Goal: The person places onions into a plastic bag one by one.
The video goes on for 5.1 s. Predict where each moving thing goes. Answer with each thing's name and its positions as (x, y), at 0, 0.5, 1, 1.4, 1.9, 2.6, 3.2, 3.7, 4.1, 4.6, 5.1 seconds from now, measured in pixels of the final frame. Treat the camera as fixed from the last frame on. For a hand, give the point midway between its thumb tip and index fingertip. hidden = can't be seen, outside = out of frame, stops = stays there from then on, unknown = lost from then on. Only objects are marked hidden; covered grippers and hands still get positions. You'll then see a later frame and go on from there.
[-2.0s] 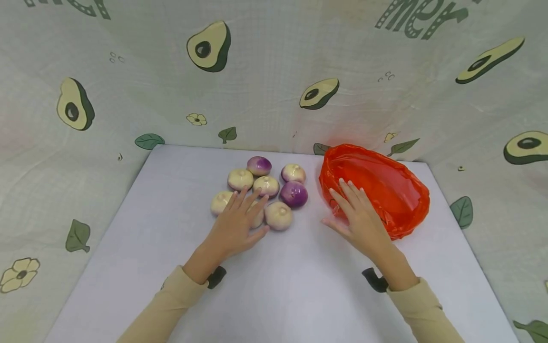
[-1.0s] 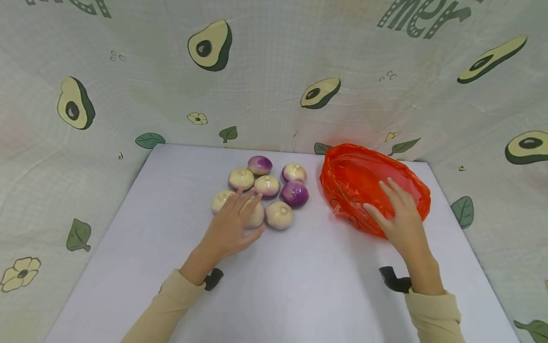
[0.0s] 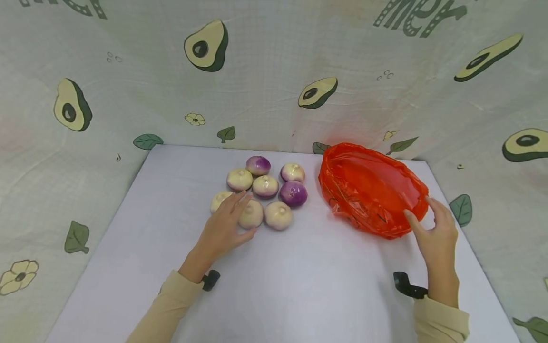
red plastic bag: (373, 190) (373, 190) (373, 190) (373, 190) (373, 190) (372, 190) (373, 195) (374, 202) (372, 207) (370, 214) (371, 217)
pale peeled onion: (250, 214) (250, 214) (250, 214) (250, 214) (249, 213) (249, 213) (248, 214) (244, 216) (243, 214) (256, 204) (276, 196)
left hand: (253, 213) (251, 216) (249, 216) (249, 213) (251, 214) (250, 214) (250, 214) (245, 216) (244, 215) (256, 203) (277, 196)
right hand: (426, 205) (432, 211) (431, 214) (427, 215) (426, 218) (429, 221) (433, 227) (436, 235) (435, 240) (435, 246) (436, 250)

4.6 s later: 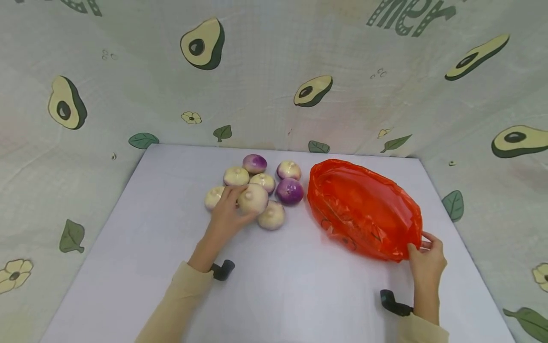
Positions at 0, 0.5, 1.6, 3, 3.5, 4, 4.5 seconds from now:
pale peeled onion: (253, 199) (273, 192) (329, 187) (328, 202) stops
left hand: (253, 201) (273, 193) (332, 186) (335, 195) (334, 195) (335, 196) (338, 198)

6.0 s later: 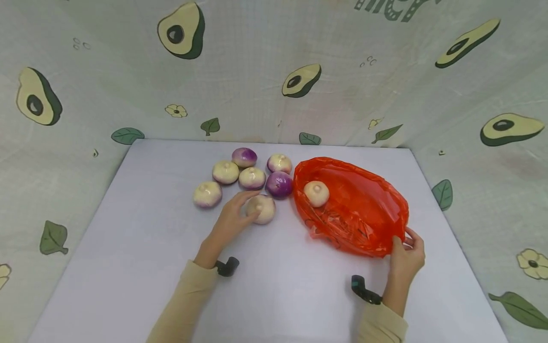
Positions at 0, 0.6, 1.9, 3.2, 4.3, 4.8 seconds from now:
pale peeled onion: (261, 209) (260, 209) (261, 207) (311, 191) (334, 203) (323, 199)
left hand: (259, 203) (256, 206) (258, 205) (312, 189) (345, 203) (332, 202)

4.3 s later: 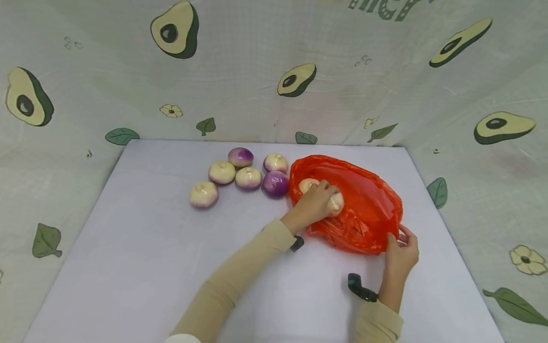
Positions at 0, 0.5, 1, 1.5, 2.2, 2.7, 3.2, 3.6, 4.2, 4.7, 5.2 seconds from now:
pale peeled onion: (330, 202) (319, 198) stops
left hand: (341, 202) (328, 201) (326, 201) (322, 199) (295, 189) (261, 187) (227, 186) (207, 189) (193, 193) (186, 190) (193, 188)

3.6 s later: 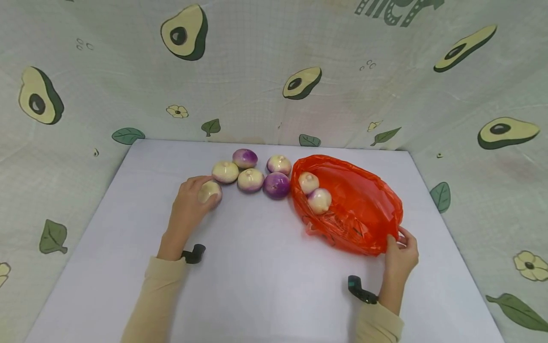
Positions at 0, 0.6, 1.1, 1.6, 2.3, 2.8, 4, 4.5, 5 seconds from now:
pale peeled onion: (209, 193) (209, 193) (209, 193) (210, 194) (211, 194) (211, 194) (240, 190) (266, 193) (283, 194)
left hand: (212, 189) (198, 193) (191, 189) (197, 188) (201, 189) (201, 188) (235, 184) (262, 188) (281, 189)

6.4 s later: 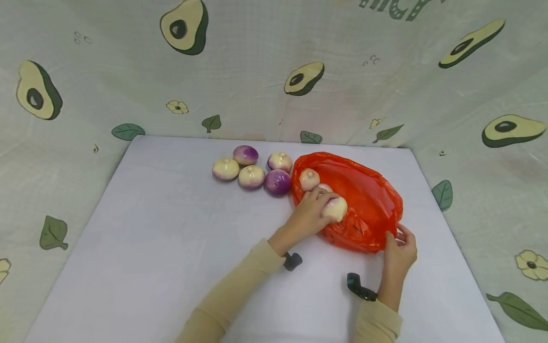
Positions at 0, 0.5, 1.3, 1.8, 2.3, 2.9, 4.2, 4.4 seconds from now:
pale peeled onion: (333, 208) (323, 212) (313, 197) stops
left hand: (340, 209) (330, 210) (319, 196) (314, 190) (296, 186) (270, 179) (254, 177) (255, 175)

